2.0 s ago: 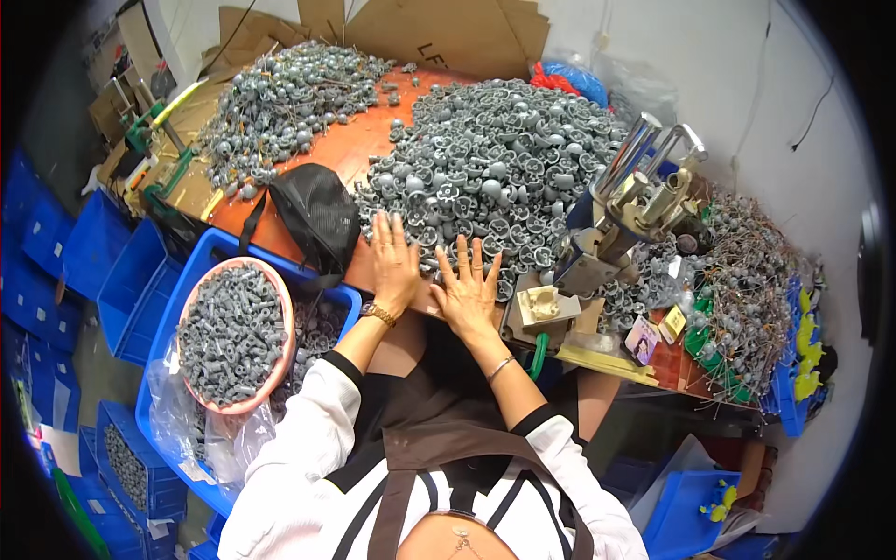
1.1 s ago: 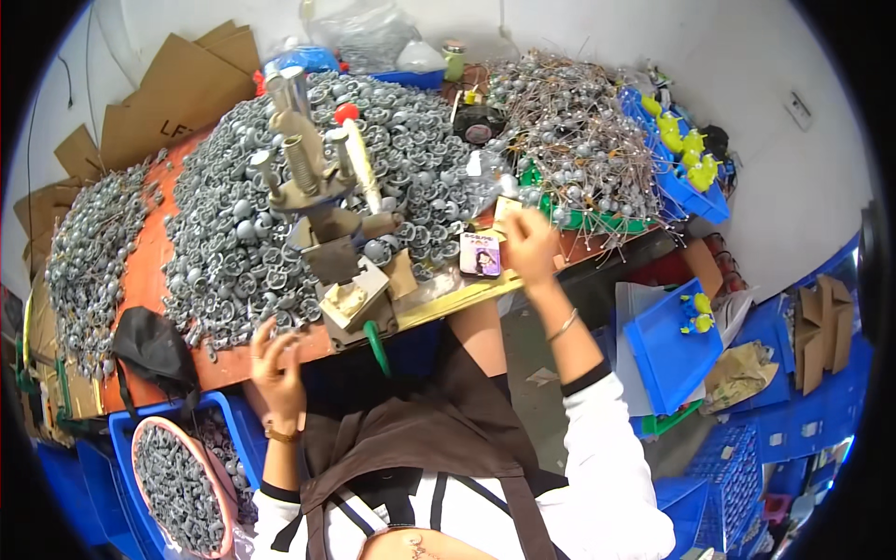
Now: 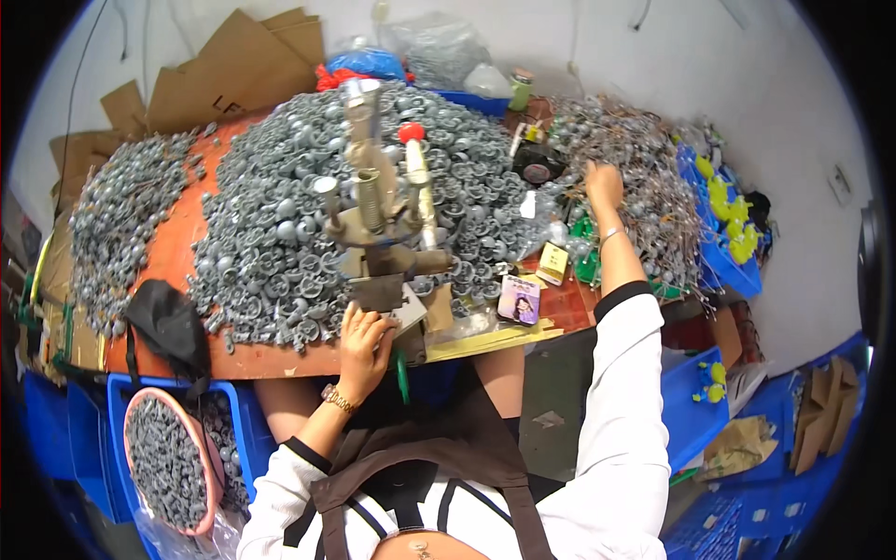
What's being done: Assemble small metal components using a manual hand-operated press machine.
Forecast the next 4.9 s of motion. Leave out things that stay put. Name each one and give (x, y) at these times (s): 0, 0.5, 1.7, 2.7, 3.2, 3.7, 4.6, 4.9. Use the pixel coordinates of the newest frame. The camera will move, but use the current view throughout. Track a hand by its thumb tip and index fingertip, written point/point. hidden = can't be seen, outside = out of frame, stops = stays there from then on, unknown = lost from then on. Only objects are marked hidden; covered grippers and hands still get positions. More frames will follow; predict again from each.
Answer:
wire with gray ball: (587, 174) (631, 115) (426, 402) (419, 365) (381, 360) (386, 371) (392, 339) (396, 362)
gray half shell: hidden hidden hidden (267, 344) (359, 352) (370, 370) (380, 327) (380, 320)
left hand: (390, 331)/(393, 325) (385, 331)/(388, 324) (280, 348)/(278, 332) (275, 350)/(268, 340) (356, 361)/(344, 339) (376, 380)/(368, 355) (378, 341)/(372, 327) (377, 330)/(370, 314)
right hand: (589, 158)/(596, 175) (638, 92)/(633, 106) (449, 376)/(450, 383) (422, 368)/(429, 372) (386, 364)/(399, 372) (386, 373)/(395, 380) (394, 329)/(397, 327) (400, 325)/(410, 325)

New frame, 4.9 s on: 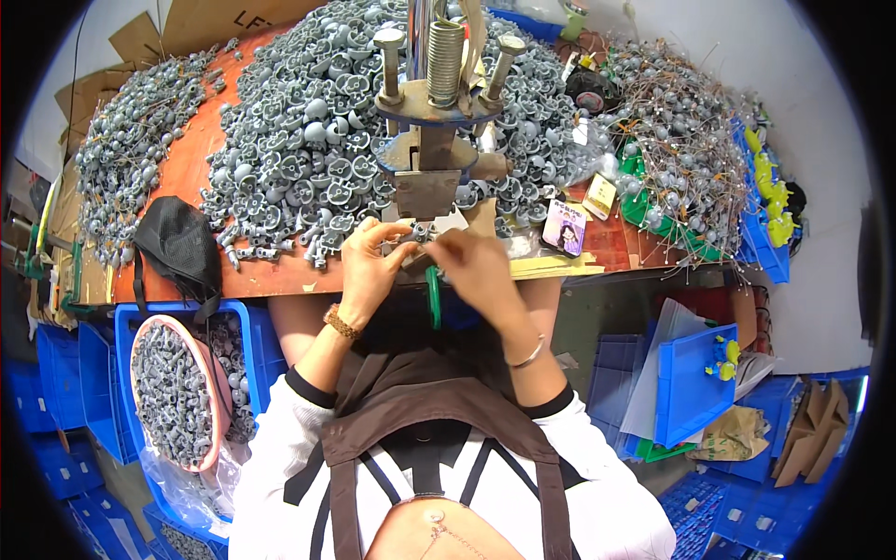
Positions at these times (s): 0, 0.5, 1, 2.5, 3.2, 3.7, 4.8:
press lever with red knob: (484, 129) (516, 306) (498, 51) stops
wire with gray ball: (433, 280) (438, 327) (443, 376) hidden hidden hidden hidden
wire with gray ball: hidden hidden (595, 128) (502, 288) (425, 269) (432, 278) (429, 251)
gray half shell: (421, 235) (420, 236) (420, 324) hidden hidden hidden hidden
gray half shell: (419, 232) (417, 233) (417, 321) hidden hidden hidden hidden
gray half shell: hidden hidden hidden hidden (394, 240) (418, 272) (421, 233)
left hand: (414, 243)/(409, 225) (418, 245)/(413, 233) (388, 327)/(394, 335) (356, 255)/(369, 236) (386, 248)/(380, 229) (421, 279)/(427, 261) (417, 245)/(410, 228)
right hand: (441, 240)/(451, 241) (485, 224)/(500, 217) (590, 135)/(593, 133) (529, 273)/(521, 274) (433, 278)/(444, 287) (434, 277)/(439, 285) (435, 243)/(443, 241)

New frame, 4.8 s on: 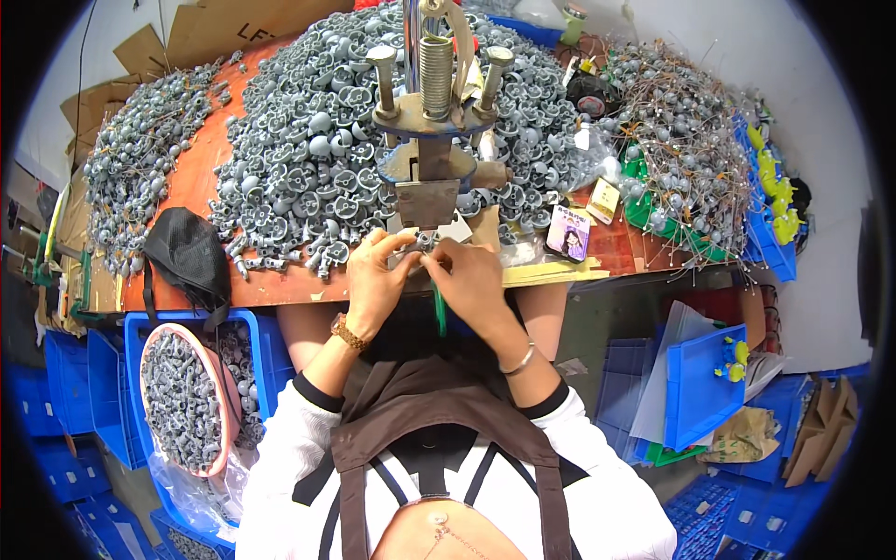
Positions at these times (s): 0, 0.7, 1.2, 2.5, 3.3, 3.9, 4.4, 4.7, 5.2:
press lever with red knob: (480, 87) (521, 239) (478, 82) stops
wire with gray ball: (431, 260) (428, 308) (423, 394) hidden hidden hidden hidden hidden hidden
wire with gray ball: hidden hidden hidden (540, 332) (477, 331) (410, 287) (433, 292) (458, 336) (435, 265)
gray half shell: hidden hidden hidden (383, 250) (427, 243) stops
gray half shell: hidden hidden hidden hidden hidden (384, 274) (418, 287) (440, 269) (419, 245)
left hand: (420, 254)/(413, 238) (394, 260)/(384, 267) (358, 472)/(375, 448) (404, 253)/(395, 238) (394, 257)/(382, 228) (383, 283)/(379, 267) (415, 304)/(416, 279) (380, 277)/(376, 258) (417, 260)/(414, 242)
right hand: (438, 252)/(445, 250) (505, 192)/(521, 167) (632, 104)/(635, 113) (526, 312)/(520, 306) (485, 305)/(482, 306) (419, 290)/(434, 299) (430, 285)/(433, 296) (457, 261)/(454, 258) (431, 254)/(435, 248)

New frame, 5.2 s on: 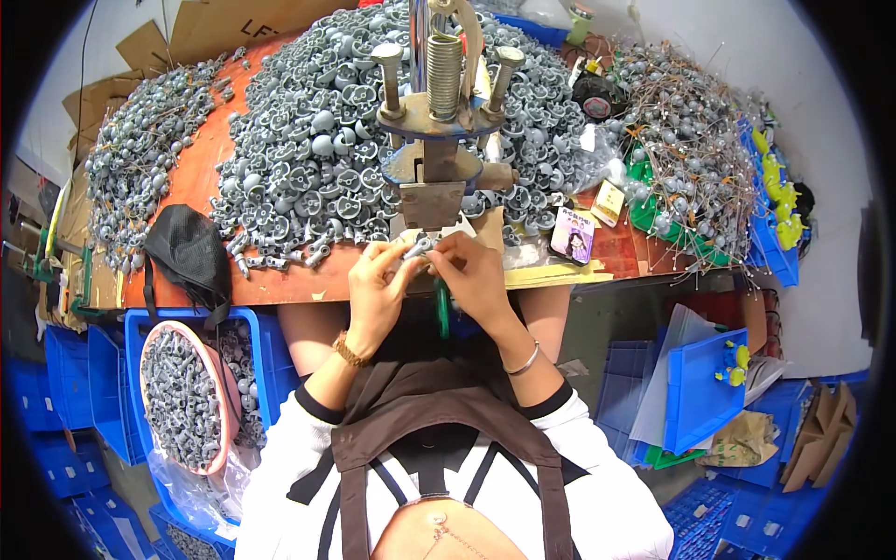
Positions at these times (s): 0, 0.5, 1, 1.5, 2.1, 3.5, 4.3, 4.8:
press lever with red knob: (484, 87) (487, 91) (522, 235) (485, 79) hidden hidden hidden hidden
wire with gray ball: (437, 266) (456, 297) (434, 335) (414, 368) hidden hidden hidden hidden
wire with gray ball: hidden hidden hidden (658, 124) (614, 280) (416, 287) (437, 286) (432, 283)
gray half shell: (428, 243) (426, 241) (419, 247) (383, 323) hidden hidden hidden hidden
gray half shell: (421, 246) (424, 239) (418, 245) (381, 323) hidden hidden hidden hidden
gray half shell: hidden hidden hidden hidden hidden (358, 266) (424, 280) (418, 278)
left hand: (419, 262)/(416, 243) (426, 256)/(424, 240) (404, 268)/(392, 265) (372, 323)/(367, 321) (360, 218)/(351, 210) (364, 267)/(361, 255) (417, 287)/(426, 265) (419, 282)/(416, 254)
right hand: (433, 255)/(437, 249) (514, 103)/(493, 93) (502, 197)/(520, 164) (663, 119)/(665, 121) (630, 236)/(620, 257) (435, 292)/(449, 302) (439, 280)/(435, 289) (434, 270)/(437, 266)

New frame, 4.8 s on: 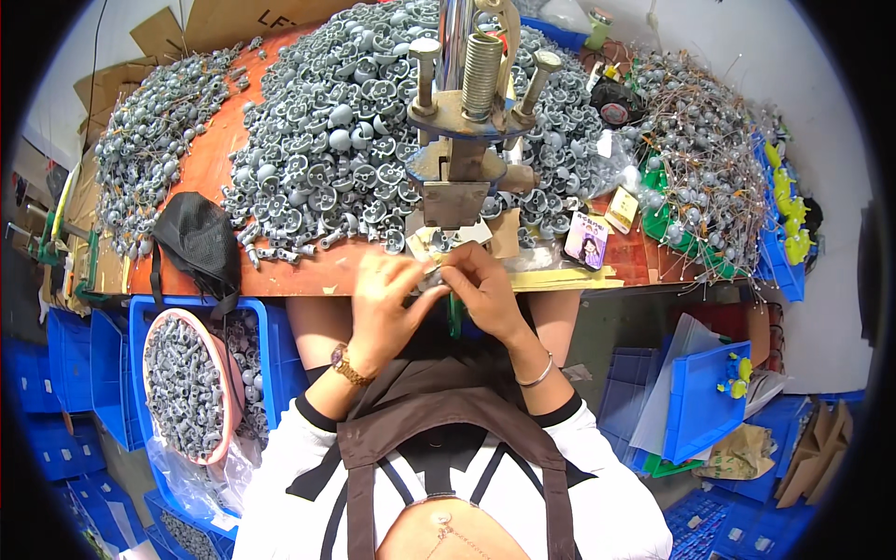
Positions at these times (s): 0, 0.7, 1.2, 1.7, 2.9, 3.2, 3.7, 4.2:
press lever with red knob: hidden (504, 87) (523, 224) (483, 102) hidden hidden hidden hidden
wire with gray ball: (445, 283) (461, 280) (432, 331) (408, 373) hidden hidden hidden hidden
wire with gray ball: hidden hidden hidden hidden (564, 277) (534, 285) (482, 312) (429, 280)
gray half shell: (441, 241) (445, 241) (436, 246) (377, 323) hidden hidden hidden hidden
gray half shell: (431, 277) (442, 240) (434, 244) (374, 323) hidden hidden hidden hidden
left hand: (432, 282)/(430, 253) (443, 257)/(442, 241) (421, 270)/(409, 277) (371, 333)/(369, 337) (447, 251)/(432, 229) (452, 257)/(435, 229) (341, 244)/(339, 222) (392, 271)/(385, 245)
right hand: (447, 270)/(451, 266) (539, 114)/(520, 101) (546, 184)/(559, 154) (689, 112)/(691, 125) (594, 270)/(594, 262) (558, 275)/(558, 271) (475, 289)/(479, 292) (435, 286)/(448, 298)

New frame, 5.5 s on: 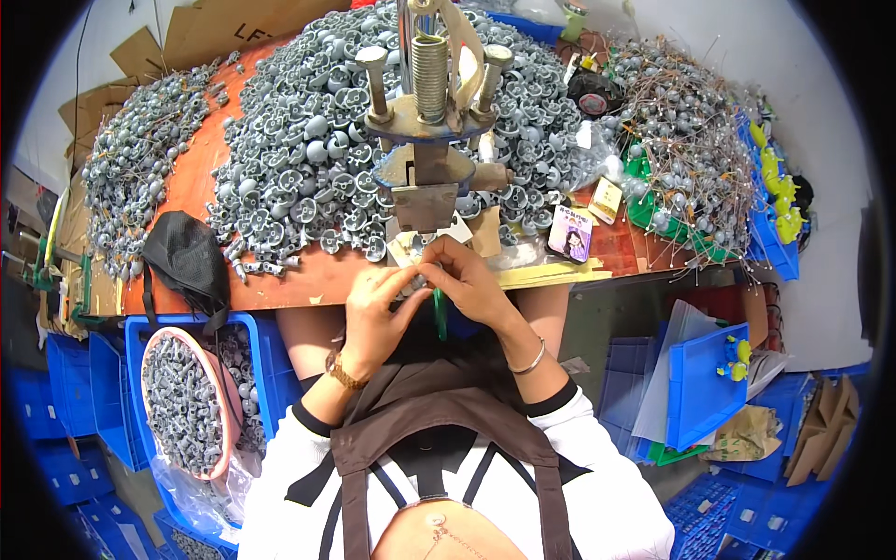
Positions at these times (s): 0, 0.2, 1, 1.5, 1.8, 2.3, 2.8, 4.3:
press lever with red knob: hidden hidden (516, 317) (477, 100) (477, 100) (477, 100) (477, 100) hidden
wire with gray ball: (427, 280) (423, 261) (426, 264) (448, 318) hidden hidden hidden hidden
wire with gray ball: hidden hidden hidden hidden hidden (637, 122) (689, 79) (499, 316)
gray half shell: hidden hidden (415, 245) (404, 342) hidden hidden hidden hidden
gray half shell: (414, 283) (411, 248) (412, 243) (402, 340) hidden hidden hidden hidden
gray half shell: hidden hidden hidden hidden hidden hidden (306, 238) (422, 249)
left hand: (414, 288)/(410, 257) (412, 263)/(408, 246) (415, 262)/(408, 247) (387, 349)/(388, 357) (365, 333)/(363, 325) (318, 224)/(303, 209) (322, 228)/(318, 224) (314, 246)/(303, 231)
right hand: (427, 266)/(429, 263) (426, 257)/(433, 256) (460, 300)/(490, 299) (669, 115)/(677, 129) (620, 132)/(621, 147) (669, 109)/(649, 102) (708, 82)/(705, 72) (503, 299)/(501, 292)

